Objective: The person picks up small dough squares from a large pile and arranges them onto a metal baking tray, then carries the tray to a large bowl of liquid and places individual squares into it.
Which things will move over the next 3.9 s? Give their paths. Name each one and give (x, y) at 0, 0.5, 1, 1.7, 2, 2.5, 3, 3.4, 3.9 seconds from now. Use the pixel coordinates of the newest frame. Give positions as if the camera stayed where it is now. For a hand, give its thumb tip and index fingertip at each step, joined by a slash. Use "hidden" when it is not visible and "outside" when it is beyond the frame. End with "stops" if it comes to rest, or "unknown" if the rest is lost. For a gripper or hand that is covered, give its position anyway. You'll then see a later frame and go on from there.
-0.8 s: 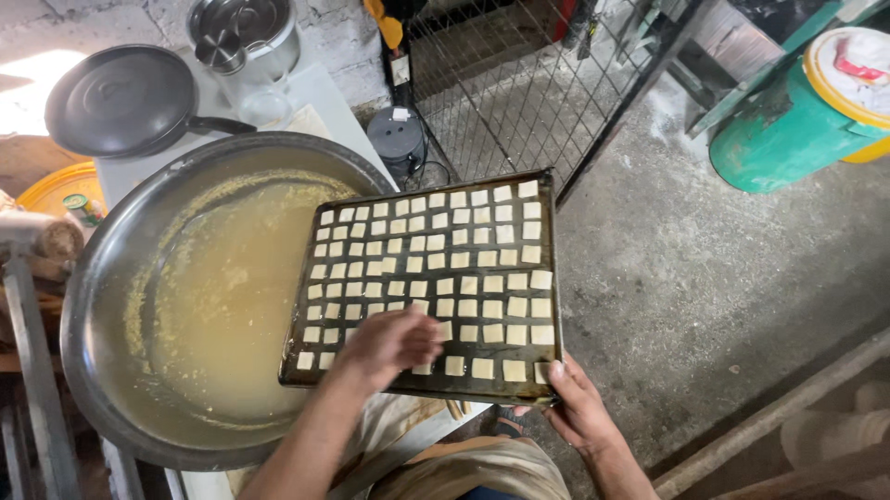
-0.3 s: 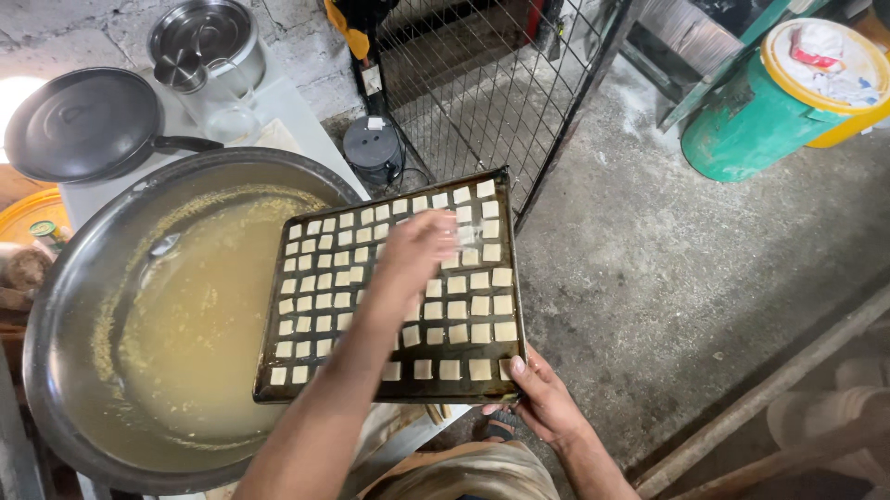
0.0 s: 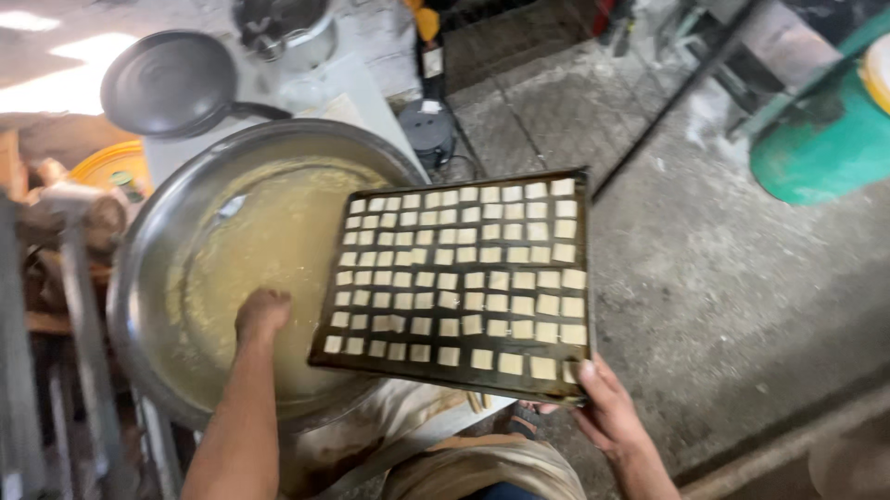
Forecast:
metal baking tray with dough squares: (456, 283) (470, 290) (465, 290) (474, 289) (475, 291) stops
left hand: (290, 297)/(279, 310) (310, 336)/(323, 345) (390, 342)/(391, 333) (359, 310)/(360, 307) (350, 275)/(353, 269) (284, 303)/(286, 308) (388, 197)/(397, 217) (392, 194)/(397, 193) (288, 259)/(302, 265)
right hand: (581, 376)/(552, 357) (604, 370)/(575, 363) (598, 373)/(568, 360) (609, 371)/(584, 366) (615, 376)/(590, 379) (617, 388)/(588, 381) (604, 383)/(576, 372) (602, 385)/(577, 368) (612, 385)/(586, 373)

